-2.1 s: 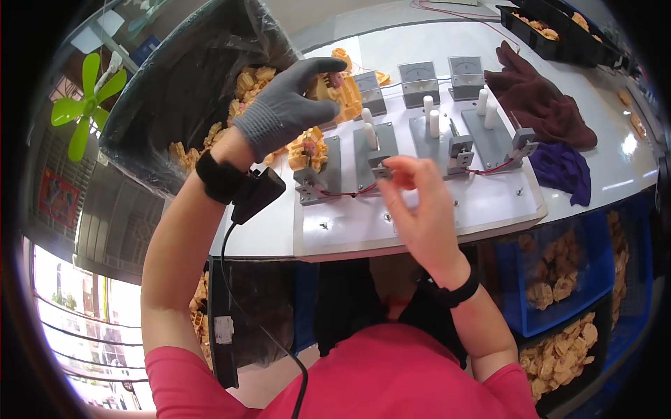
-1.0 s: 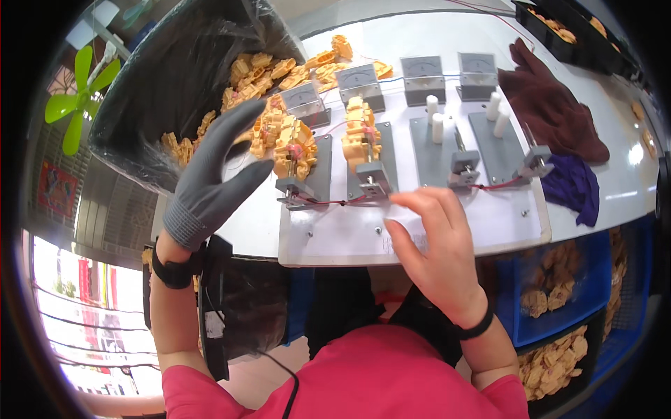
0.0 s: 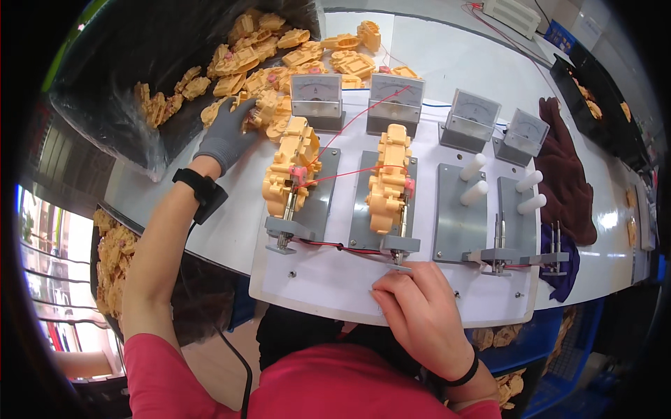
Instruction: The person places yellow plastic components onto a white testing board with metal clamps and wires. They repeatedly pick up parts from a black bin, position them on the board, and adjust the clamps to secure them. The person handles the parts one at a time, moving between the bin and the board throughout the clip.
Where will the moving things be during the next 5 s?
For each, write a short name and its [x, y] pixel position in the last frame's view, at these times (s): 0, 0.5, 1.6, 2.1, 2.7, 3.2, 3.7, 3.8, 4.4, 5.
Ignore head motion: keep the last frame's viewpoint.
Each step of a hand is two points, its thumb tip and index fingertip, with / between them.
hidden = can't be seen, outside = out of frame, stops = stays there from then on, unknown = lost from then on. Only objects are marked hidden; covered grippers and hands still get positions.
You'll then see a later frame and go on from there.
yellow plastic gearbox part: [255, 115] [220, 127] [248, 233] [244, 230] [236, 245] [293, 318] [370, 328] [373, 322] [391, 204] [477, 115]
grey metal sliding clamp: [497, 263] [497, 263] [497, 263] [497, 263] [497, 263] [497, 263] [497, 263] [497, 263] [494, 257] [489, 281]
left hand: [253, 135]/[249, 99] [221, 148]/[213, 112] [251, 244]/[238, 202] [244, 243]/[233, 200] [226, 259]/[228, 210] [278, 336]/[280, 261] [345, 357]/[388, 326] [323, 305]/[387, 335] [334, 271]/[371, 180] [499, 127]/[486, 82]
right hand: [379, 295]/[385, 286] [381, 285]/[388, 280] [380, 210]/[399, 178] [380, 206]/[393, 175] [402, 181]/[406, 120] [307, 344]/[326, 288] [399, 362]/[423, 305] [398, 356]/[426, 302] [473, 266]/[493, 238] [466, 281]/[490, 265]

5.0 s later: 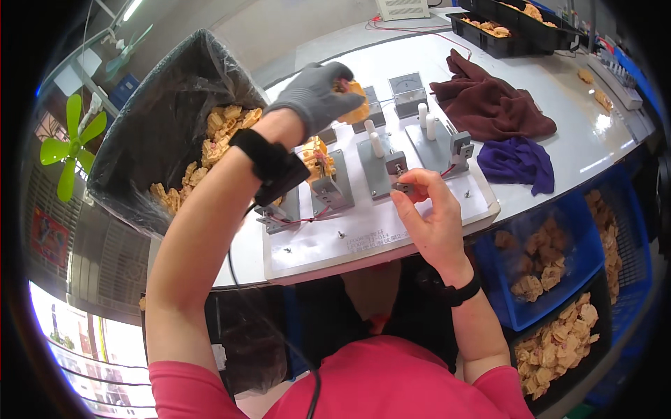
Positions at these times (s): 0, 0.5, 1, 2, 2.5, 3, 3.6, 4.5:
yellow plastic gearbox part: [352, 103] [368, 131] [382, 149] [370, 137] stops
grey metal sliding clamp: [402, 185] [400, 187] [400, 171] [392, 165] stops
left hand: [359, 99]/[346, 81] [367, 134]/[368, 112] [372, 161]/[381, 126] [310, 277]/[277, 236] [248, 254]/[255, 235] unknown
right hand: [394, 198]/[403, 178] [394, 198]/[404, 180] [403, 187]/[414, 167] [418, 210]/[419, 202] [398, 213]/[404, 208] [397, 215]/[401, 211] [398, 214]/[402, 212] [412, 209]/[415, 204]

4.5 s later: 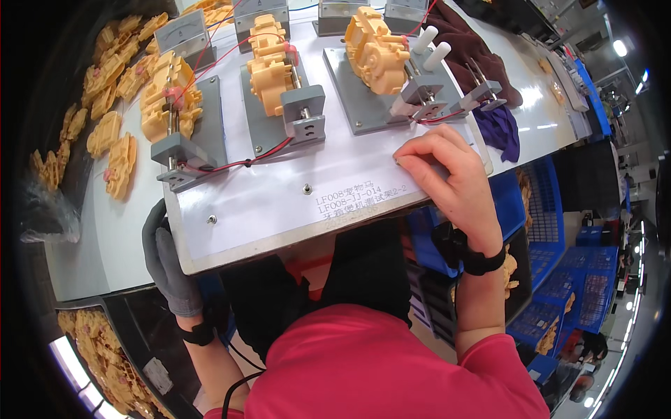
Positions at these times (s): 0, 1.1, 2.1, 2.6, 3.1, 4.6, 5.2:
left hand: [155, 231]/[163, 203] [180, 230]/[176, 203] [218, 226]/[210, 216] [218, 221]/[211, 213] [216, 223]/[206, 216] [226, 222]/[218, 214] [225, 216]/[216, 207]
right hand: [406, 162]/[408, 155] [329, 193]/[326, 182] [325, 192]/[319, 181] unknown

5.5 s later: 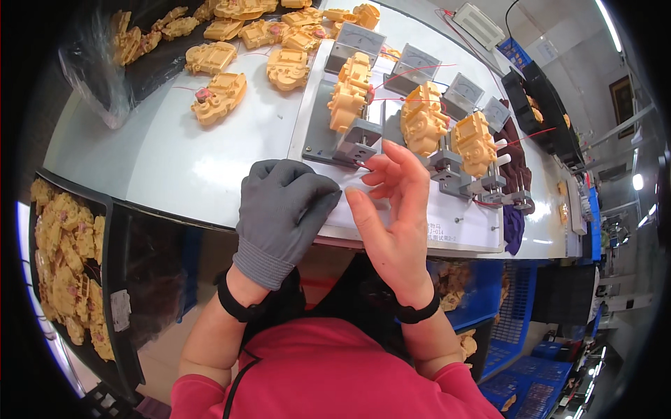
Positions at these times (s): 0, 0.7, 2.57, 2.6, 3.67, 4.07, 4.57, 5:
left hand: [329, 198]/[328, 186] [382, 91]/[374, 56] [286, 170]/[292, 155] [283, 169]/[288, 157] [242, 135]/[238, 108] [280, 157]/[279, 137] [297, 164]/[298, 142] [295, 163]/[295, 142]
right hand: [346, 198]/[386, 146] [351, 184]/[365, 148] [402, 215]/[408, 212] [399, 215]/[405, 212] [391, 212]/[401, 216] [409, 213]/[427, 201] [401, 216]/[411, 212] [400, 216]/[409, 211]

